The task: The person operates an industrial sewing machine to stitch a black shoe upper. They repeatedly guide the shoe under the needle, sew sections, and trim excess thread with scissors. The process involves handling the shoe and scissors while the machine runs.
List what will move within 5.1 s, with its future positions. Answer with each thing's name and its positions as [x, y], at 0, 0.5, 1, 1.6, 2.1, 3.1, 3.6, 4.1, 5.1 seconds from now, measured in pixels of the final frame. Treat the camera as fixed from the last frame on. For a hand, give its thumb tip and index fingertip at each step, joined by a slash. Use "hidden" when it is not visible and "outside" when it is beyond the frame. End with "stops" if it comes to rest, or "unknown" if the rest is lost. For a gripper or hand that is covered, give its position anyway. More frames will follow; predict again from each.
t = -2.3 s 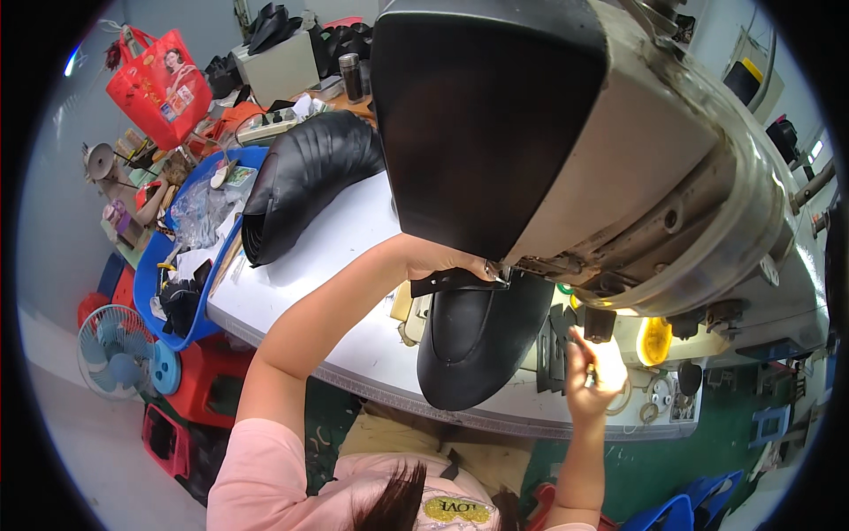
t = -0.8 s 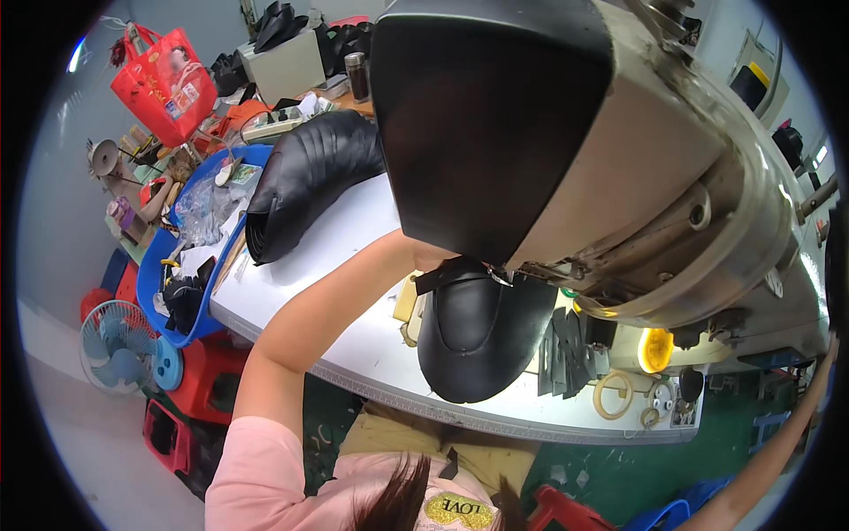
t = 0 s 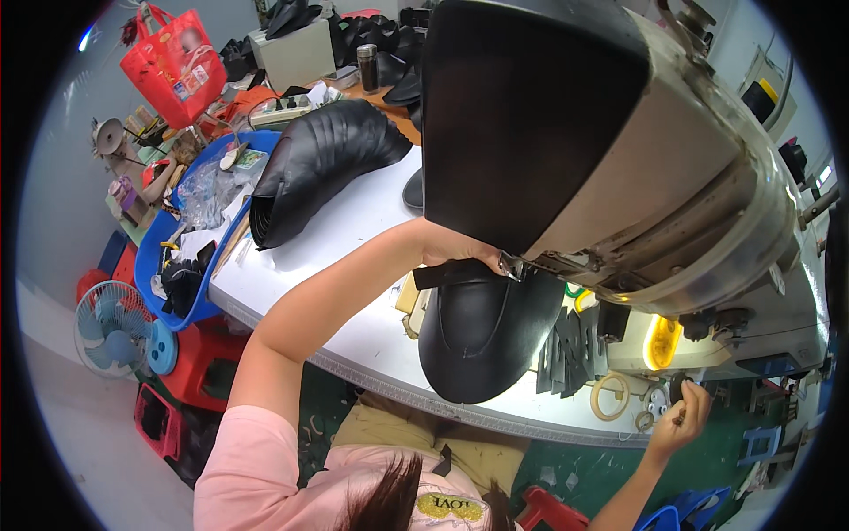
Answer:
black leather shoe upper with strap: hidden [489, 337] [481, 335] [501, 338] [424, 339] [422, 347] [418, 300] [414, 303] [433, 323]
small thread snips: [681, 417] hidden hidden hidden [460, 394] [461, 395] [571, 338] [551, 331] [504, 382]
right hand: [688, 397]/[687, 384] [813, 368]/[810, 363] [762, 394]/[762, 383] [597, 374]/[594, 361] [466, 406]/[470, 397] [469, 401]/[479, 396] [540, 332]/[560, 305] [539, 322]/[554, 290] [468, 379]/[470, 382]

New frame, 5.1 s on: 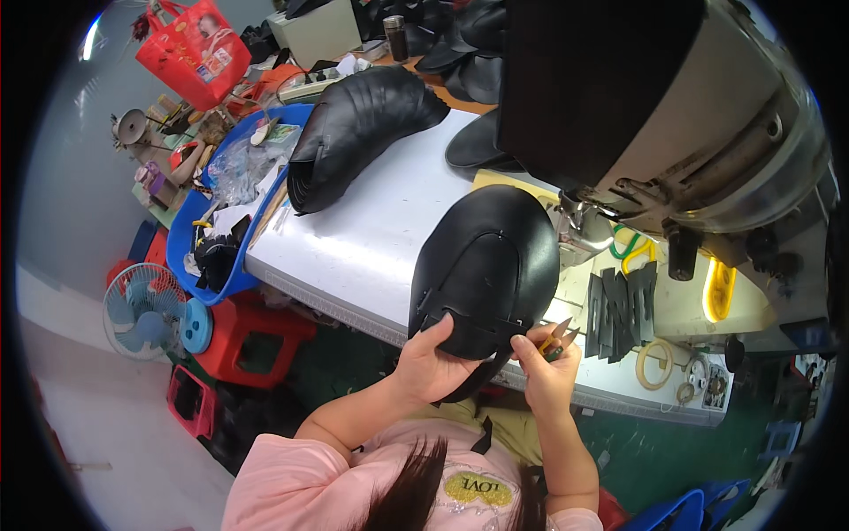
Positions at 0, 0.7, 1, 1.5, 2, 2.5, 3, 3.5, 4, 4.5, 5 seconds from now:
black leather shoe upper with strap: [484, 279] [503, 282] [515, 289] [521, 318] [531, 307] [528, 309] [525, 305] [514, 306] [522, 296] [546, 278] [560, 282]
small thread snips: [556, 341] [567, 318] [581, 323] [607, 319] [594, 321] [588, 311] [586, 314] [603, 303] [605, 292] [607, 281] [622, 287]
left hand: [445, 308]/[484, 291] [461, 311]/[494, 297] [476, 338]/[497, 329] [458, 327]/[488, 306] [461, 346]/[473, 319] [502, 357]/[514, 348] [499, 356]/[513, 348] [448, 324]/[480, 305] [475, 350]/[485, 322] [525, 288]/[536, 283] [539, 243]/[554, 238]
right hand: [519, 338]/[521, 342] [514, 347]/[523, 308] [529, 343]/[537, 303] [566, 360]/[557, 318] [543, 345]/[549, 303] [545, 332]/[542, 308] [536, 347]/[538, 305] [565, 346]/[557, 302] [535, 332]/[539, 292] [572, 281]/[570, 263] [584, 288]/[591, 274]

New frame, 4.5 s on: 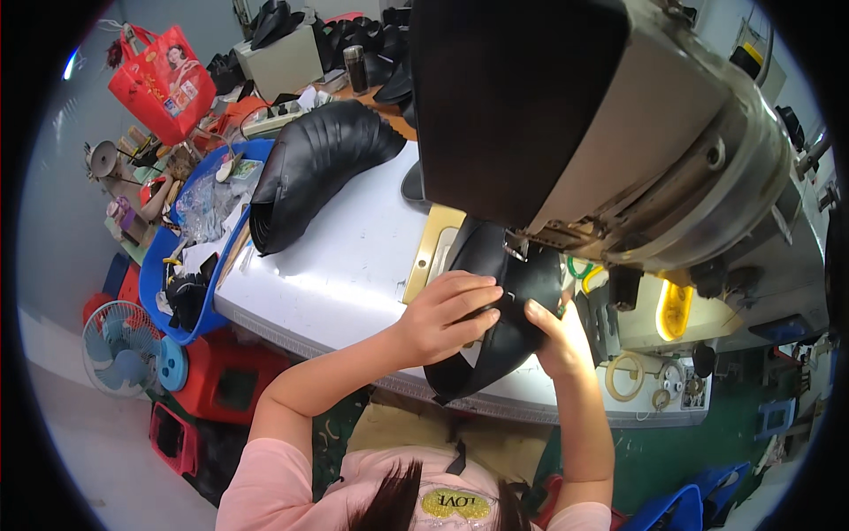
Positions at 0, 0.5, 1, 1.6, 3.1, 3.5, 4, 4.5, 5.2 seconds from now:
black leather shoe upper with strap: [501, 308] [516, 312] [516, 312] [516, 304] [518, 304] [519, 311] [514, 310] [518, 310] [412, 353]
small thread snips: [564, 305] [581, 309] [582, 308] [604, 340] [686, 395] [691, 398] hidden hidden [471, 324]
left hand: [480, 320]/[491, 315] [493, 275]/[506, 270] [491, 272]/[505, 269] [494, 253]/[501, 254] [497, 255]/[501, 253] [502, 270]/[509, 267] [498, 272]/[507, 266] [493, 263]/[504, 263] [415, 319]/[421, 305]
right hand: [528, 309]/[525, 291] [541, 314]/[549, 299] [542, 312]/[556, 293] [587, 317]/[586, 312] [702, 377]/[700, 362] [700, 373]/[698, 364] unknown

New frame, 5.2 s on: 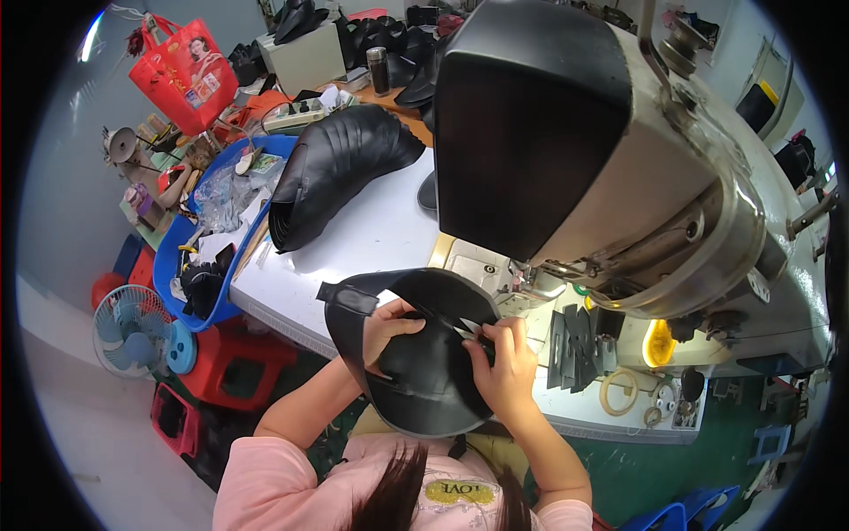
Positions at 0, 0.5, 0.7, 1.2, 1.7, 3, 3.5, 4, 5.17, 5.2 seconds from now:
black leather shoe upper with strap: [418, 356] [426, 329] [427, 333] [400, 357] [404, 351] [425, 191] stops
black leather shoe upper: hidden hidden hidden hidden hidden hidden [291, 223] [318, 252] [484, 331] [484, 331]
black slotted leather strap: hidden hidden hidden hidden hidden hidden hidden [560, 351] [480, 407] [480, 407]
small thread snips: [475, 333] [517, 342] [489, 330] [469, 322] [521, 346] [720, 388] [662, 443] [581, 339] [519, 386] [519, 385]
left hand: [424, 325]/[430, 312] [426, 300]/[432, 291] [431, 301]/[434, 292] [428, 306]/[435, 303] [427, 287]/[437, 298] [356, 168]/[358, 168] [270, 192]/[273, 198] [269, 262]/[289, 244] [490, 365]/[494, 356] [489, 365]/[493, 356]
right hand: [470, 344]/[489, 332] [504, 342]/[518, 340] [488, 337]/[503, 329] [466, 333]/[483, 323] [493, 334]/[506, 335] [719, 329]/[717, 355] [670, 377]/[670, 389] [572, 338]/[582, 334] [493, 376]/[492, 389] [493, 376]/[493, 389]

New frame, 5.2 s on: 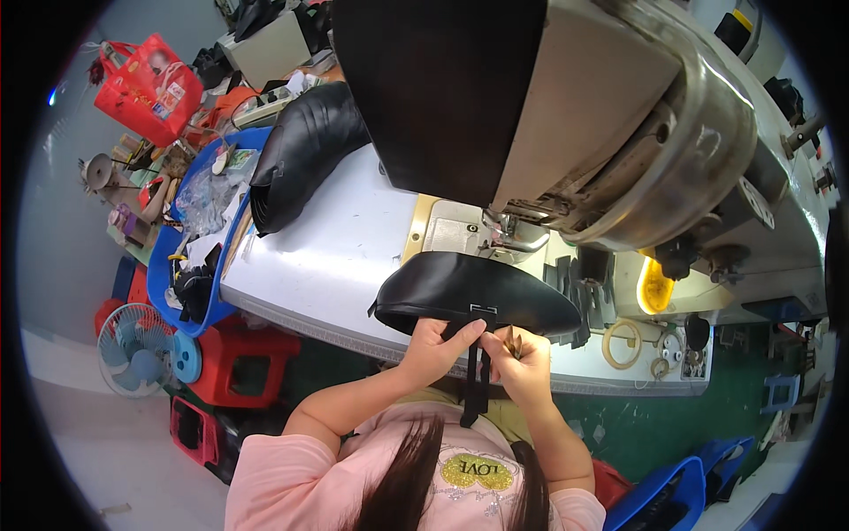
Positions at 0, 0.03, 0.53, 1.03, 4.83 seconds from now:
black slotted leather strap: [476, 372] [476, 371] [449, 341] [426, 310] hidden
small thread snips: [513, 345] [513, 344] [548, 291] [544, 287] [686, 374]
left hand: [481, 327]/[484, 317] [480, 326]/[483, 316] [478, 311]/[479, 308] [470, 285]/[465, 273] unknown
right hand: [485, 337]/[486, 352] [486, 337]/[487, 351] [504, 321]/[510, 298] [489, 295]/[496, 268] [699, 348]/[697, 336]

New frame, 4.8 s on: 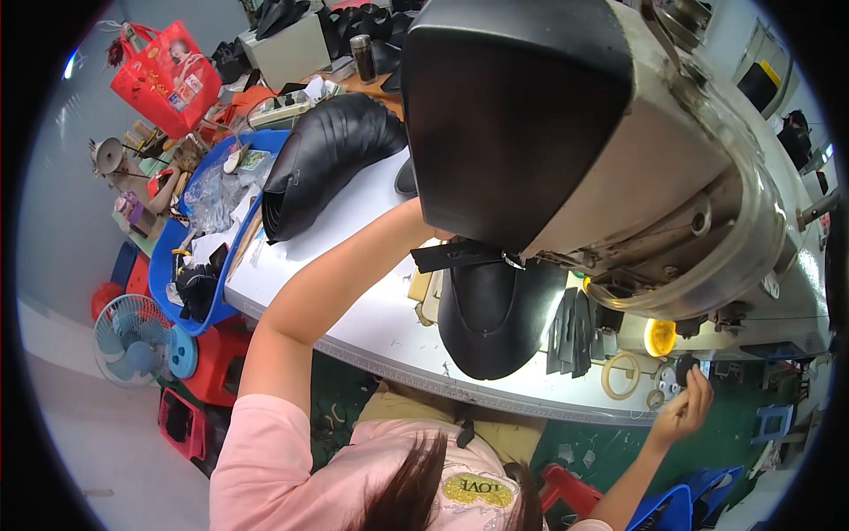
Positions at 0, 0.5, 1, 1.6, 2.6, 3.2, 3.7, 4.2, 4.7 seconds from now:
black leather shoe upper: hidden hidden hidden [512, 326] [431, 326] [466, 318] [408, 285] [434, 288] [439, 292]
black slotted leather strap: hidden hidden hidden [456, 294] hidden [434, 365] [406, 330] [424, 333] [428, 328]
small thread snips: [682, 410] hidden hidden hidden [461, 374] [563, 318] [490, 354] [501, 355] [501, 348]
right hand: [697, 386]/[696, 374] [716, 387]/[721, 375] unknown

